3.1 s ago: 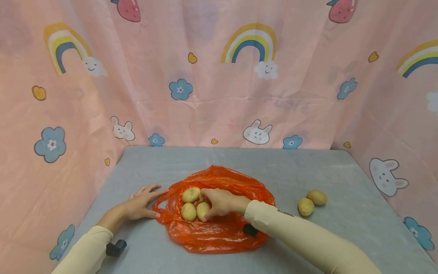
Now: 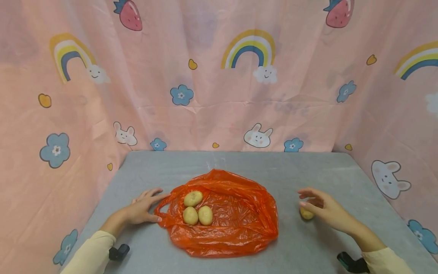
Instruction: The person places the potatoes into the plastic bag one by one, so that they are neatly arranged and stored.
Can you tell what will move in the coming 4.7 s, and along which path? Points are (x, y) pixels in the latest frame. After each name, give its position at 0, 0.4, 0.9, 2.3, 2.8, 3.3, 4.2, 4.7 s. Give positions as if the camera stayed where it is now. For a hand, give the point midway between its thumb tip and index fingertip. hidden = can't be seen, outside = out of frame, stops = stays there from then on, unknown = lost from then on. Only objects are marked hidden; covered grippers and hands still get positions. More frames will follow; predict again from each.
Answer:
small yellow potato: (307, 211) (307, 211) (307, 211) (305, 211) (296, 199) (275, 188) (249, 178) (236, 175)
right hand: (302, 196) (312, 199) (318, 207) (307, 210) (299, 198) (279, 189) (253, 178) (240, 176)

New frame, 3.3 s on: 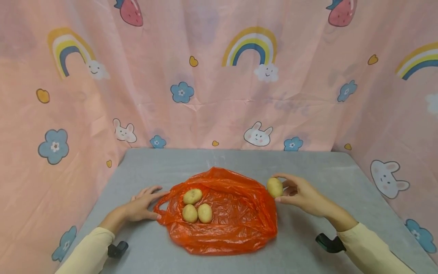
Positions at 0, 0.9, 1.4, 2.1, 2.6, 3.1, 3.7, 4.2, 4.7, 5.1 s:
small yellow potato: (275, 187) (249, 176) (236, 174) (223, 178) (218, 193) (217, 205) (219, 209) stops
right hand: (278, 188) (253, 176) (240, 174) (229, 179) (223, 195) (223, 205) (225, 210) (224, 210) (225, 210) (226, 207)

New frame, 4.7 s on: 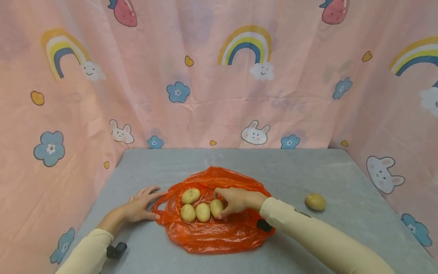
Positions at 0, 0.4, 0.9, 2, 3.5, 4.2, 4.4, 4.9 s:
right hand: (222, 209) (223, 205) (228, 198) (256, 190) (308, 186) (319, 199) stops

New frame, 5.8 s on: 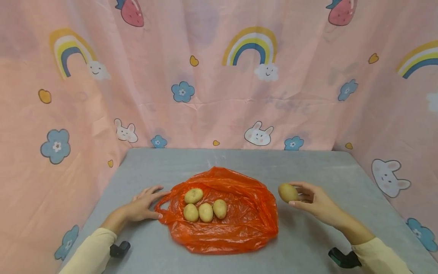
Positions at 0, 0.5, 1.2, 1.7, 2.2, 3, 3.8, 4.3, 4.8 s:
larger brownish potato: (289, 193) (270, 192) (247, 199) (238, 203) (237, 205) (235, 207) (234, 209) stops
right hand: (293, 192) (273, 193) (251, 200) (243, 204) (242, 205) (240, 208) stops

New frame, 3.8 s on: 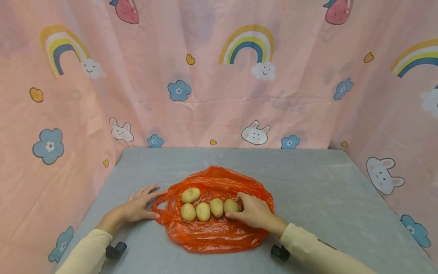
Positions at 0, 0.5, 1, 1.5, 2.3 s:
right hand: (237, 210) (237, 210) (238, 208) (240, 202) (252, 190)

